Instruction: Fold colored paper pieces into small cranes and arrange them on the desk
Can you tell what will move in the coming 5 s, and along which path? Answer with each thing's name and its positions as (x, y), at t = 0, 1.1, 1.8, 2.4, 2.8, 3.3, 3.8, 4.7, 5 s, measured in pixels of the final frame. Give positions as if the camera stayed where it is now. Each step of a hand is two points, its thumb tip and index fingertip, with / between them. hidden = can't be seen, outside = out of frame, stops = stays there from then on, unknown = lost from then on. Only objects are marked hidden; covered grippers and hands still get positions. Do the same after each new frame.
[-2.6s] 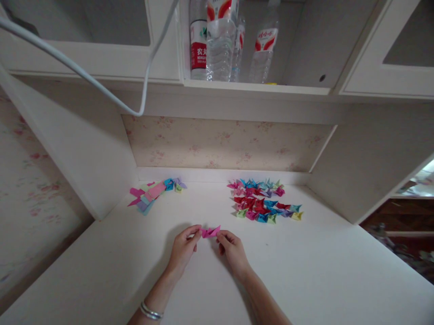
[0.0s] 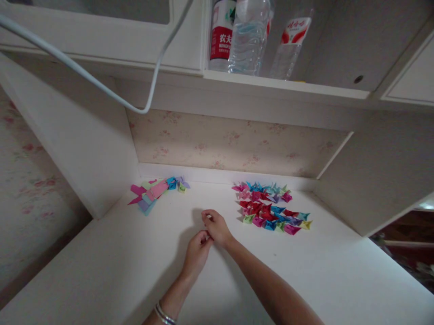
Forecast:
light green origami boat: (181, 188) (181, 188) (206, 208) (217, 234) (217, 236) (217, 236) (216, 236) (261, 234) (315, 240)
left hand: (213, 237)/(214, 241) (212, 235)/(214, 239) (196, 221)/(197, 222) (208, 230)/(208, 223) (208, 230)/(206, 228) (208, 230)/(206, 228) (208, 230)/(206, 228) (212, 232)/(210, 229) (216, 234)/(212, 232)
right hand: (205, 215)/(201, 214) (183, 193)/(182, 192) (216, 209)/(213, 208) (227, 233)/(222, 231) (226, 233)/(222, 232) (227, 232)/(223, 232) (227, 232)/(222, 231) (270, 235)/(266, 235) (323, 242)/(321, 240)

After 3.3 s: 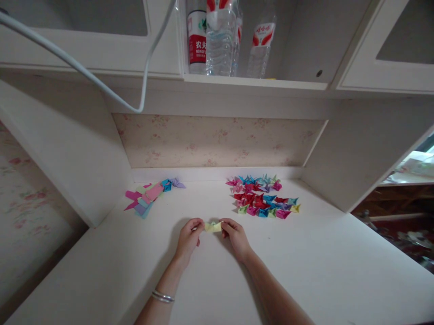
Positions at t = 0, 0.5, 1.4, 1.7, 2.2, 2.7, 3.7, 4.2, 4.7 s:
light green origami boat: (213, 227) (212, 226) (250, 221) (299, 221) (295, 216) stops
blue origami boat: (167, 186) (167, 186) (167, 186) (167, 186) (167, 186) (167, 186) (169, 185) (197, 208) (210, 230)
left hand: (204, 223)/(203, 222) (204, 222)/(203, 222) (209, 224)/(207, 222) (212, 225)/(209, 225) (210, 226)/(209, 228) (200, 216)/(202, 217) (168, 190)/(171, 188) (189, 207)/(188, 206) (202, 224)/(201, 222)
right hand: (222, 222)/(219, 223) (222, 222)/(219, 223) (261, 220)/(259, 221) (309, 220)/(308, 220) (303, 214)/(301, 213) unknown

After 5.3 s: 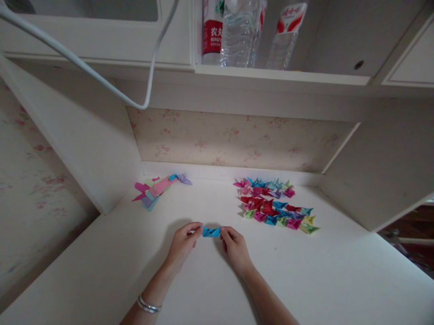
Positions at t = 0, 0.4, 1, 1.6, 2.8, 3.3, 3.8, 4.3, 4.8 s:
blue origami boat: (212, 232) (212, 232) (212, 233) (229, 228) (323, 212) (322, 214) (318, 215) stops
left hand: (203, 227)/(203, 224) (204, 227)/(203, 225) (204, 228)/(203, 225) (223, 228)/(221, 227) (319, 209)/(320, 209) (320, 211)/(319, 211) (294, 219)/(297, 220) (238, 234)/(236, 235) (237, 234)/(237, 236)
right hand: (223, 228)/(219, 238) (223, 228)/(220, 238) (223, 228)/(220, 239) (262, 252)/(256, 259) (334, 288)/(327, 295) (332, 286)/(324, 292) (338, 273)/(328, 271) (327, 232)/(320, 229) (333, 229)/(325, 227)

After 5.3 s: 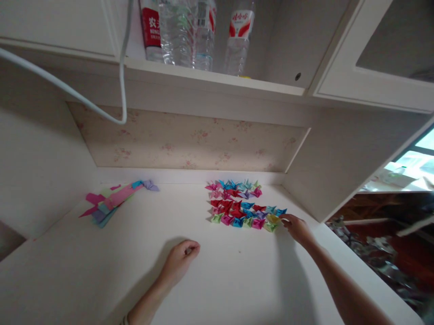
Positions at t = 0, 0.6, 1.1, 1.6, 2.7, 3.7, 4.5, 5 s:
lavender origami crane: (151, 186) (151, 186) (151, 186) (147, 185) (180, 244) (176, 238) stops
left hand: (199, 246)/(201, 248) (174, 254)/(180, 255) (176, 256)/(182, 259) (176, 258)/(182, 260) (172, 253)/(177, 238) (170, 244)/(173, 236) stops
right hand: (285, 221)/(279, 218) (213, 207)/(211, 206) (147, 191)/(144, 183) (148, 186)/(145, 186) (177, 235)/(170, 228) (178, 245)/(176, 251) stops

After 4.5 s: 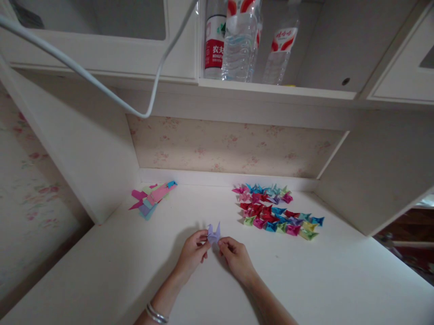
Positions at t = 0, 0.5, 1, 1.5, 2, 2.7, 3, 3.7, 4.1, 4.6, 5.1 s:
lavender origami crane: (214, 235) (214, 235) (215, 236) (227, 250) (284, 199) (298, 194) stops
left hand: (212, 241)/(211, 233) (212, 241)/(211, 233) (214, 242)/(213, 235) (224, 253)/(224, 246) (221, 247)/(221, 241) (219, 244)/(218, 247) (219, 243)/(219, 248) (218, 243)/(221, 248) (217, 243)/(219, 245) (169, 198)/(171, 200) (175, 189)/(175, 189)
right hand: (220, 241)/(218, 248) (221, 241)/(218, 249) (222, 238)/(219, 244) (232, 236)/(229, 240) (295, 198)/(294, 197) (303, 189)/(303, 189) (300, 188)/(299, 188) (298, 194)/(296, 192) (246, 242)/(242, 246) (229, 258)/(224, 261) (228, 255)/(223, 258)

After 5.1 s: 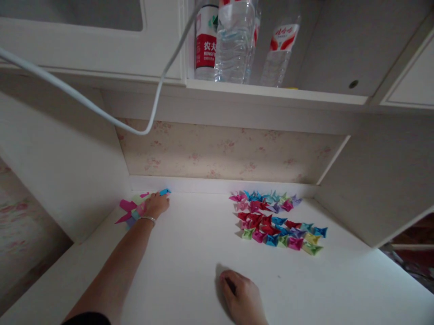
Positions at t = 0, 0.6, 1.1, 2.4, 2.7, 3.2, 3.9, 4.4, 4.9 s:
blue origami boat: (164, 192) (172, 187) (199, 236) (207, 259) (206, 258) (207, 258) (306, 257) (336, 243) (334, 244)
left hand: (167, 199)/(167, 198) (168, 193)/(171, 192) (191, 253)/(193, 245) (200, 255)/(201, 255) (199, 256)/(201, 255) (200, 258)/(202, 255) (299, 254)/(296, 258) (332, 239)/(324, 240) (327, 232)/(316, 232)
right hand: (224, 279)/(218, 283) (226, 281)/(220, 284) (214, 264)/(215, 241) (218, 258)/(213, 255) (219, 258)/(213, 256) (220, 258)/(214, 256) (287, 318)/(276, 322) unknown

